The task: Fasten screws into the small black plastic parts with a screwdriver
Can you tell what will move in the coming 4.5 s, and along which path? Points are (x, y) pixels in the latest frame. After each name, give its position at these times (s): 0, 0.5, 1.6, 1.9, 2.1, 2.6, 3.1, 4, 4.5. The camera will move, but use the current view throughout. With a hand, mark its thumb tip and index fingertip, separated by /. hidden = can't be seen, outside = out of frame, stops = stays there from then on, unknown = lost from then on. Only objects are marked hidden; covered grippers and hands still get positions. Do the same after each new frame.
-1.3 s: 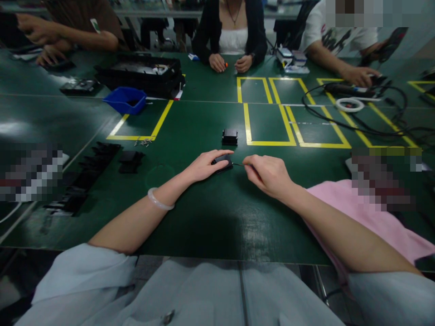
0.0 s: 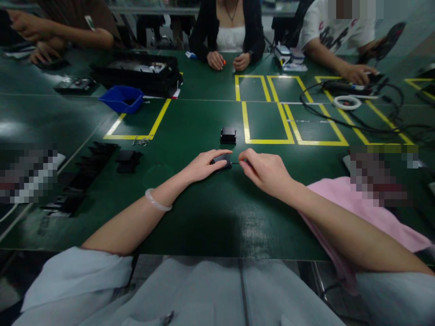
right hand: (240, 163)/(239, 163) (243, 169)/(243, 170) (244, 171)/(244, 171) stops

